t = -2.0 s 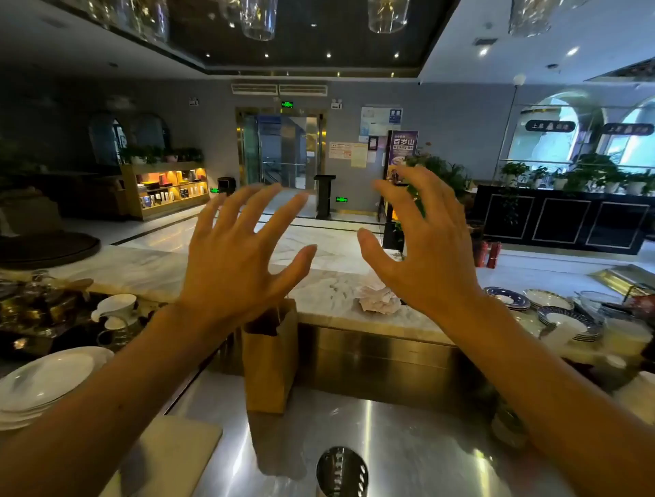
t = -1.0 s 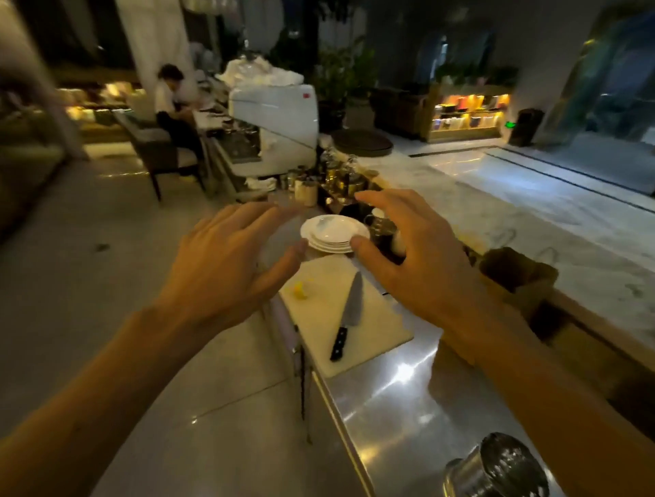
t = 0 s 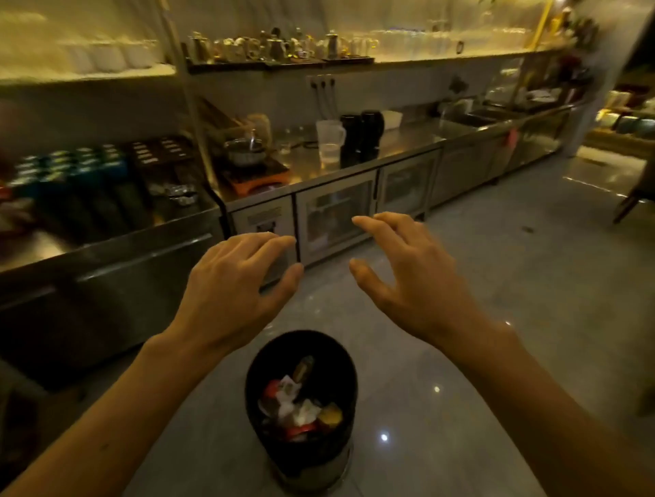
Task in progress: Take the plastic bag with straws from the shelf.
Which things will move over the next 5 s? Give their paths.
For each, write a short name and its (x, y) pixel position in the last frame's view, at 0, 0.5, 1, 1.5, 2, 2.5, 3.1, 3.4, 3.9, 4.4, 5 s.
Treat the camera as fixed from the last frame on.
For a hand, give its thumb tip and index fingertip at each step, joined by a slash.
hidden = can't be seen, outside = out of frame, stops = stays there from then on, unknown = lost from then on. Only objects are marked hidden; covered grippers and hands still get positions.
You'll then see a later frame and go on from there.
clear plastic zip bag: hidden (7, 74) (7, 74) (7, 74) (7, 74) (7, 74) (7, 74) (2, 71) outside (22, 74) (126, 122)
bundle of black straws: hidden hidden hidden hidden hidden (3, 70) (3, 70) (4, 71) (2, 75) (27, 98) (123, 145)
left hand: (299, 264)/(293, 242) outside outside outside outside outside (13, 78)/(3, 71) (3, 76)/(4, 74) outside outside (111, 129)/(117, 130)
right hand: (354, 261)/(359, 213) outside outside (6, 130)/(1, 104) outside (19, 81)/(14, 64) (32, 82)/(23, 68) (30, 71)/(22, 69) (8, 56)/(18, 48) (45, 79)/(60, 76) (142, 118)/(150, 125)

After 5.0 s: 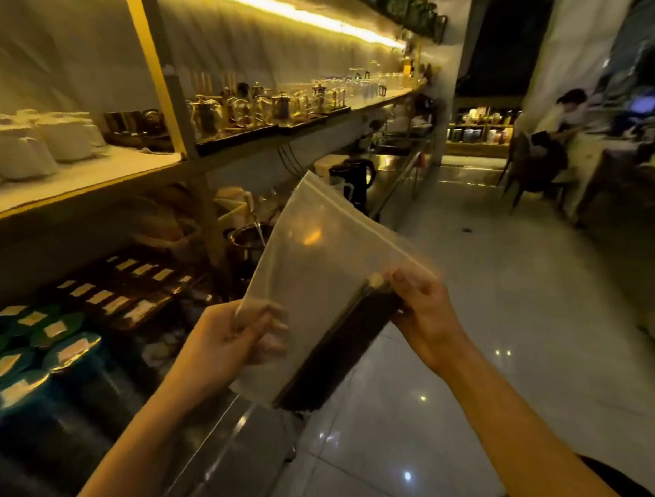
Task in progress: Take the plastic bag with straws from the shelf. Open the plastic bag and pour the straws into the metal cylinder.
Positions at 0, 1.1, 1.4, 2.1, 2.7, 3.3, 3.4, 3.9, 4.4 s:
clear plastic zip bag: (322, 292) outside outside hidden hidden outside outside hidden outside
bundle of black straws: (338, 346) outside outside hidden hidden outside hidden hidden outside
left hand: (265, 318)/(280, 314) outside outside unknown
right hand: (394, 277)/(382, 282) outside outside unknown

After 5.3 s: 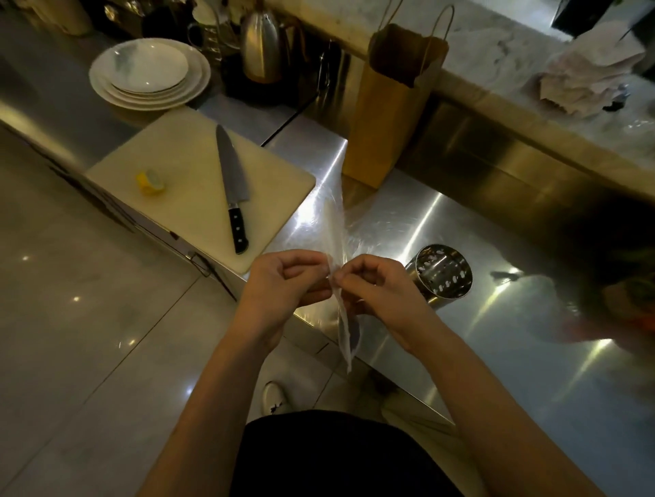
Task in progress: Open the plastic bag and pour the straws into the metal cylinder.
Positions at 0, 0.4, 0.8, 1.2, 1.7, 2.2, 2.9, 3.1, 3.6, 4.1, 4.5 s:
clear plastic zip bag: (341, 287) (361, 281) (369, 281) (369, 281) (384, 281) (383, 259) (384, 257) (380, 258) (377, 255) (378, 266) (395, 265)
bundle of black straws: (349, 330) (362, 324) (369, 322) (371, 324) (391, 321) (388, 301) (381, 296) (374, 293) (378, 263) (383, 273) (401, 278)
left hand: (328, 267)/(334, 260) (351, 270)/(353, 257) (359, 264)/(361, 250) (371, 242)/(378, 270) (362, 234)/(383, 259) (380, 247)/(373, 252) (372, 246)/(377, 225) (356, 247)/(369, 223) (304, 249)/(316, 221) (302, 253)/(317, 227) (378, 245)/(358, 193)
right hand: (337, 275)/(337, 280) (356, 270)/(352, 273) (374, 261)/(368, 272) (372, 261)/(366, 275) (376, 250)/(381, 265) (390, 238)/(391, 256) (401, 242)/(403, 235) (417, 234)/(412, 224) (444, 219)/(439, 210) (449, 226)/(445, 215) (423, 229)/(414, 212)

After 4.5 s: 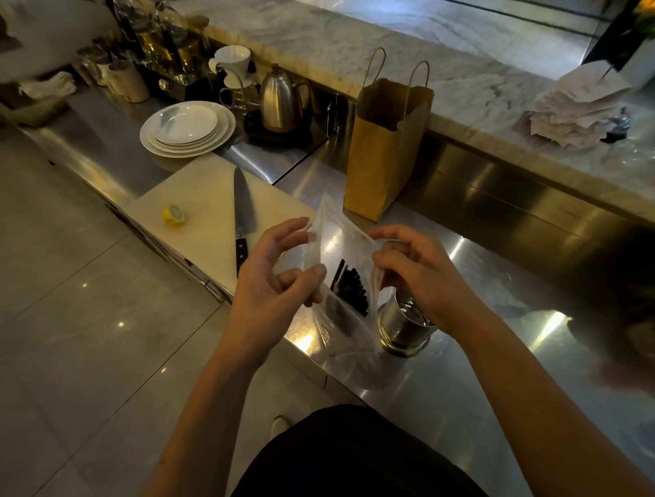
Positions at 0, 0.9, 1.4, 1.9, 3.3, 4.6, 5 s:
clear plastic zip bag: (343, 285) (358, 287) (359, 264) (365, 316) (431, 338) (585, 357) (583, 341)
bundle of black straws: (348, 297) (348, 321) hidden hidden (410, 378) (587, 405) (602, 393)
left hand: (321, 266)/(306, 220) (309, 277)/(312, 281) (356, 284)/(356, 282) (382, 321)/(390, 308) (404, 333)/(415, 330) (515, 355)/(497, 333) (514, 347)/(508, 334)
right hand: (374, 253)/(363, 238) (447, 244)/(435, 241) (368, 264)/(371, 246) (374, 268)/(375, 269) (502, 346)/(502, 343) (639, 452)/(629, 406) outside/(649, 384)

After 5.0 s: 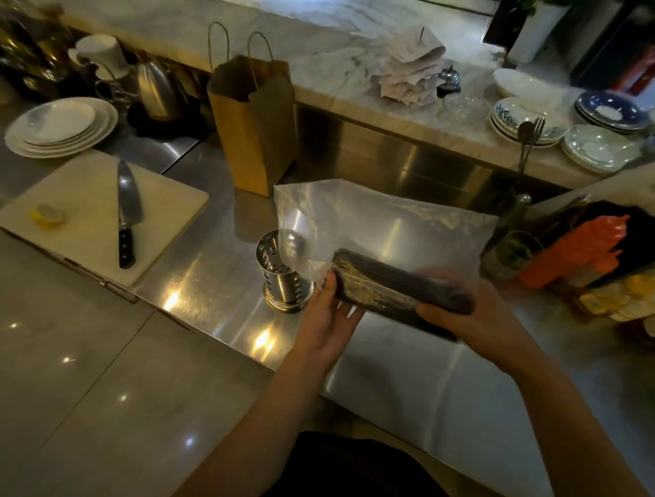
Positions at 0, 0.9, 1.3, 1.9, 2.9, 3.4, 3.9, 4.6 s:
clear plastic zip bag: (381, 254) (353, 230) (343, 225) (333, 227) (320, 226) stops
bundle of black straws: (397, 293) (375, 268) (366, 263) (358, 263) (348, 259) stops
left hand: (337, 272)/(346, 266) (325, 262)/(340, 258) (319, 259)/(334, 253) (314, 261)/(330, 254) (308, 255)/(330, 250) stops
right hand: (419, 309)/(414, 274) (391, 277)/(377, 249) (380, 270)/(367, 247) (369, 267)/(356, 241) (360, 258)/(355, 245) (361, 253)/(360, 244) (360, 254)/(356, 243) (365, 249)/(362, 233)

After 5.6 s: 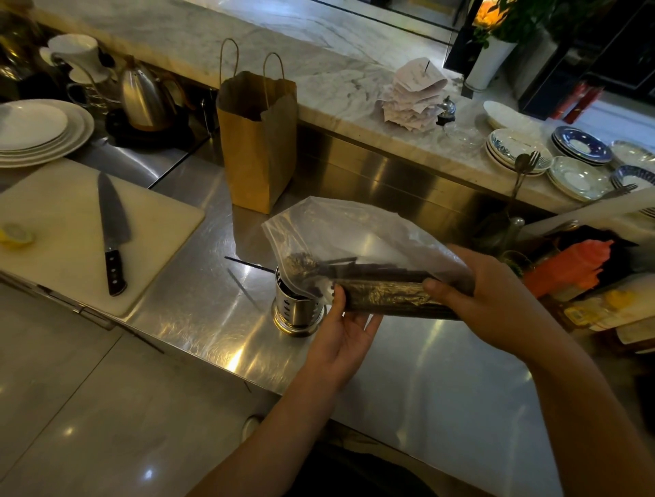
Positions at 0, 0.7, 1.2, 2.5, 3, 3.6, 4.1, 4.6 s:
clear plastic zip bag: (366, 257) (366, 256) (364, 254) (358, 248) (362, 243) (352, 239) (349, 237) (356, 237)
bundle of black straws: (396, 292) (396, 293) (395, 293) (391, 284) (393, 279) (385, 272) (382, 269) (389, 270)
single black straw: (252, 265) (232, 261) stops
left hand: (347, 286)/(363, 279) (347, 284)/(364, 278) (345, 284)/(363, 278) (341, 275)/(362, 271) (342, 278)/(361, 273) (335, 276)/(352, 269) (335, 274)/(351, 268) (341, 276)/(357, 272)
right hand: (424, 283)/(417, 267) (425, 281)/(420, 260) (423, 281)/(421, 261) (418, 276)/(417, 264) (421, 267)/(422, 255) (409, 252)/(410, 253) (404, 247)/(409, 250) (410, 243)/(412, 248)

